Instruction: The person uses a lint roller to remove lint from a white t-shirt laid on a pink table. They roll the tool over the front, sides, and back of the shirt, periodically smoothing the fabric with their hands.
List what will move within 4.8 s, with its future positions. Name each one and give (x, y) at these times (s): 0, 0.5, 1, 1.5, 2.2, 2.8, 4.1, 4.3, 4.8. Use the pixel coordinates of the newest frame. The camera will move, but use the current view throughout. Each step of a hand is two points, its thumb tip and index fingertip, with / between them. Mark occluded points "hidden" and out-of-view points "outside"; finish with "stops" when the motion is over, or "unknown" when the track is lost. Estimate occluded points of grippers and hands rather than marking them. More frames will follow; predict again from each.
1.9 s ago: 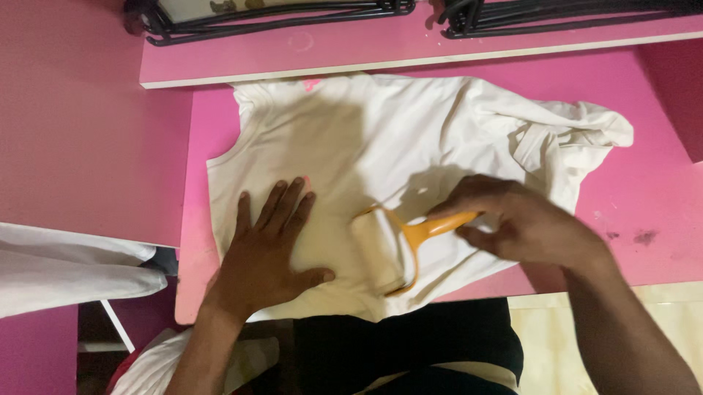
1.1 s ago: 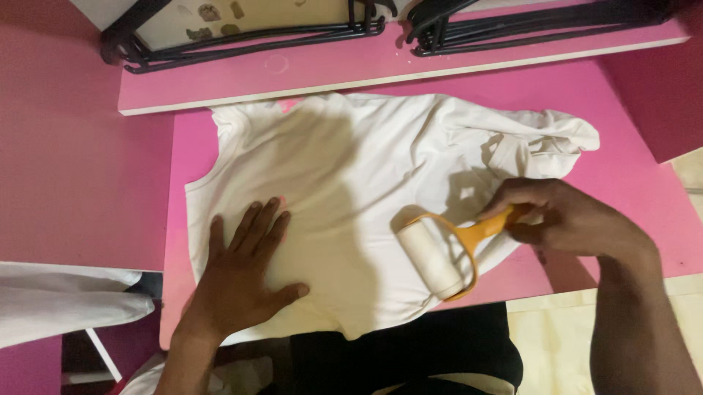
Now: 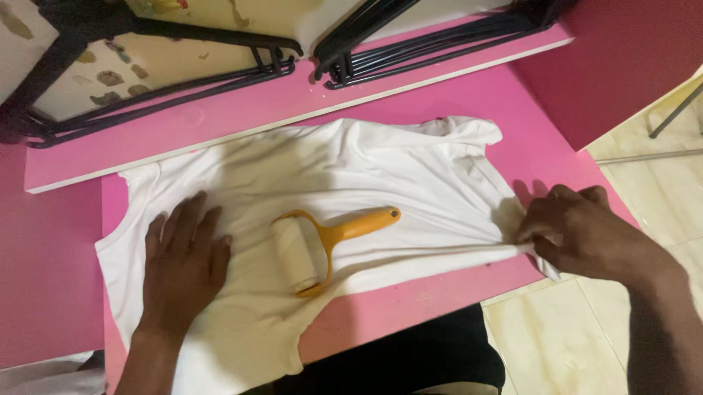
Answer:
orange-handled lint roller: (325, 239) (325, 239) (325, 239) (325, 239) (325, 239) (304, 257) (360, 277) (356, 274) (316, 263)
white t-shirt: (308, 225) (314, 242) (312, 244) (322, 217) (328, 229) (319, 224) (315, 229) (319, 230) (319, 234)
left hand: (228, 241)/(215, 211) (286, 340)/(242, 256) (244, 235)/(231, 201) (242, 217)/(220, 178) (289, 317)/(245, 262) (320, 343)/(259, 275) (288, 295)/(256, 250) (278, 287)/(247, 246) (277, 289)/(247, 249)
right hand: (534, 252)/(521, 242) (461, 233)/(462, 170) (422, 160)/(421, 138) (419, 151)/(434, 105) (474, 203)/(491, 159) (365, 249)/(335, 230) (444, 268)/(404, 245) (433, 257)/(405, 233) (404, 240)/(375, 220)

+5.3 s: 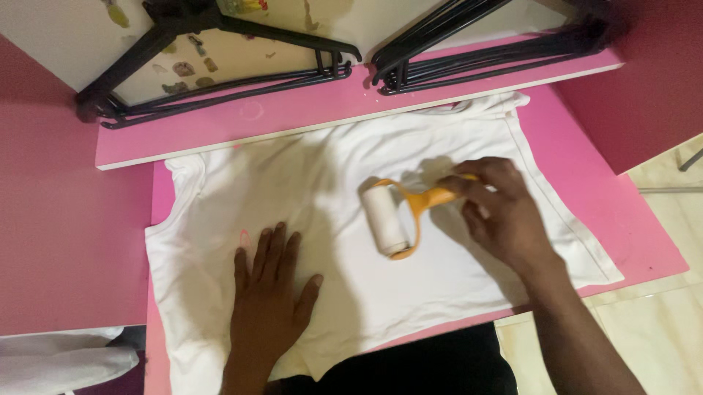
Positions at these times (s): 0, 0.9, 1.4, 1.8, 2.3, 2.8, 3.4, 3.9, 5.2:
orange-handled lint roller: (412, 206) (404, 193) (442, 181) (542, 170) (531, 211) (490, 241) (493, 254) (570, 243) (524, 201)
white t-shirt: (360, 230) (364, 230) (369, 227) (378, 227) (377, 227) (375, 224) (372, 226) (369, 229) (373, 224)
left hand: (317, 278)/(292, 236) (318, 279)/(291, 236) (349, 275)/(333, 229) (405, 298)/(385, 239) (403, 299)/(384, 236) (404, 297)/(383, 235) (401, 296)/(382, 235) (445, 303)/(437, 249) (464, 312)/(454, 254)
right hand: (467, 210)/(445, 186) (458, 188)/(434, 169) (499, 181)/(476, 164) (602, 165)/(577, 150) (576, 197)/(556, 189) (542, 234)/(513, 223) (548, 249)/(521, 232) (620, 231)/(601, 216) (581, 205)/(561, 182)

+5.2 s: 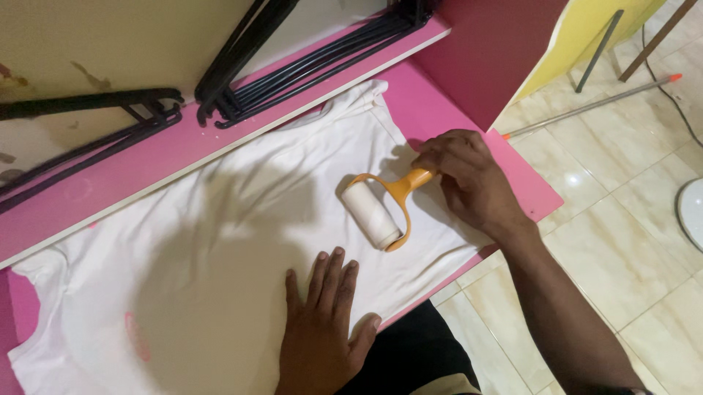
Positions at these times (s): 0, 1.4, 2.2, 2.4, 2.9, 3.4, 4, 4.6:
orange-handled lint roller: (394, 195) (413, 153) (382, 213) (402, 236) (347, 135) (353, 128) stops
white t-shirt: (258, 263) (264, 266) (253, 288) (255, 315) (250, 316) (266, 325) (273, 341) (292, 335)
left hand: (375, 319)/(350, 265) (301, 282)/(277, 233) (310, 318)/(288, 267) (333, 385)/(306, 321) (259, 351)/(229, 302) (235, 365)/(201, 324) (173, 373)/(166, 356) (215, 357)/(206, 324)
right hand: (453, 180)/(424, 165) (467, 133)/(435, 123) (431, 231)/(424, 199) (456, 251)/(440, 223) (389, 167)/(390, 140) (364, 266)/(359, 251) (396, 224)/(392, 213) (380, 251)/(385, 240)

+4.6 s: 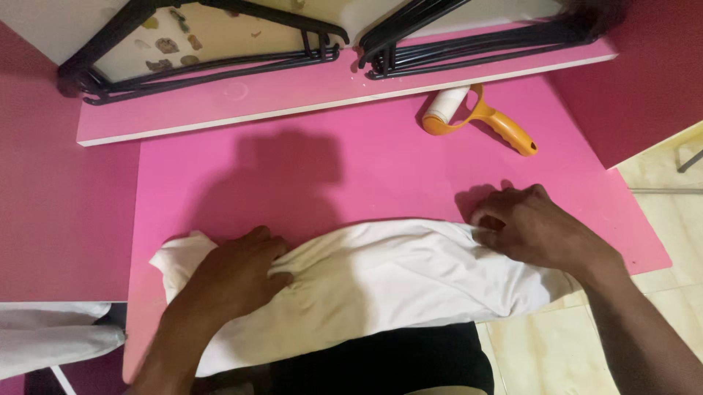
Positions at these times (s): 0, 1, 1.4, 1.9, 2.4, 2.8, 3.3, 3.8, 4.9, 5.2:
white t-shirt: (362, 285) (365, 281) (368, 307) (376, 281) (375, 262) (363, 257) (370, 245) (365, 250) (394, 242) (395, 243)
left hand: (289, 281)/(285, 249) (276, 236)/(271, 247) (268, 319)/(287, 303) (266, 262)/(256, 244) (221, 215)/(196, 219) (221, 205)/(206, 192) (243, 182)/(234, 154) (292, 247)/(265, 197) (416, 220)/(417, 176) (417, 224)/(417, 176)
right hand: (470, 236)/(474, 228) (503, 202)/(502, 216) (515, 266)/(512, 265) (521, 224)/(529, 205) (532, 174)/(530, 161) (489, 151)/(497, 134) (523, 142)/(528, 119) (500, 197)/(528, 154) (501, 201)/(520, 158) (518, 219)/(542, 172)

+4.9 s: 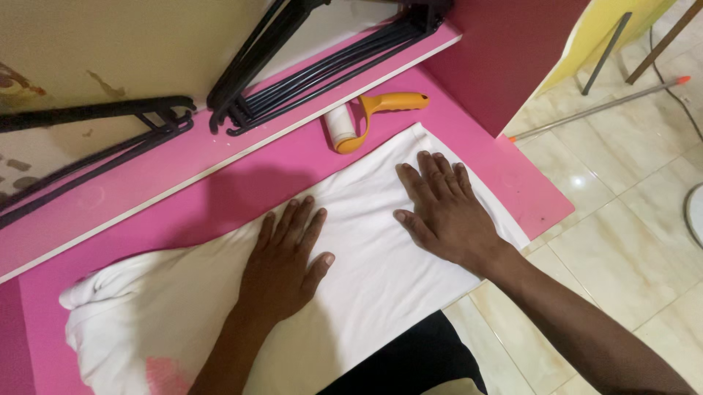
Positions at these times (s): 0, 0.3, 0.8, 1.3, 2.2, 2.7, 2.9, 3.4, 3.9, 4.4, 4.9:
orange-handled lint roller: (367, 110) (367, 110) (362, 110) (453, 205) (493, 226) (478, 213) (488, 200) (483, 179) (456, 163) (446, 153) (447, 152)
white t-shirt: (313, 285) (314, 286) (315, 285) (308, 288) (306, 286) (304, 292) (301, 292) (302, 291) (304, 289) (305, 289) (299, 297)
left hand: (330, 255)/(319, 211) (332, 259)/(318, 211) (390, 239)/(378, 196) (379, 223)/(375, 192) (374, 225)/(372, 189) (339, 249)/(333, 210) (341, 247)/(333, 207) (344, 248)/(335, 207) (344, 248)/(334, 206) (344, 247)/(332, 205) (339, 251)/(319, 209)
right hand: (401, 213)/(408, 164) (424, 224)/(434, 171) (389, 122)/(380, 91) (495, 201)/(465, 183) (542, 227)/(509, 210) (510, 205)/(487, 198) (533, 194)/(496, 182) (525, 173)/(490, 161) (497, 168)/(463, 148) (492, 164)/(455, 139) (496, 167)/(457, 143)

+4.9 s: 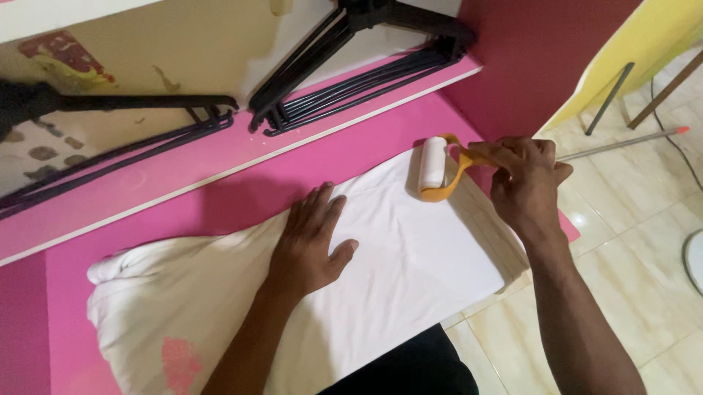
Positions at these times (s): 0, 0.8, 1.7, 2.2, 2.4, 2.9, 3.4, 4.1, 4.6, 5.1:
orange-handled lint roller: (459, 161) (383, 186) (388, 192) (371, 260) (423, 241) (357, 288) (320, 345) (267, 372) (247, 347) (252, 316)
white t-shirt: (313, 280) (318, 285) (312, 290) (321, 279) (318, 284) (318, 282) (295, 293) (286, 317) (254, 332) (278, 315)
left hand: (354, 240)/(340, 199) (286, 258)/(274, 216) (284, 258)/(270, 216) (292, 294)/(280, 253) (283, 316)/(268, 268) (276, 314)/(265, 267) (238, 311)/(223, 272) (132, 380)/(101, 384) outside/(10, 381) (176, 289)/(158, 270)
right hand: (507, 175)/(473, 149) (416, 174)/(386, 168) (426, 192)/(396, 180) (419, 254)/(386, 247) (458, 234)/(426, 222) (400, 285)/(369, 278) (372, 328)/(342, 329) (315, 366)/(276, 355) (291, 345)/(257, 331) (294, 317)/(267, 301)

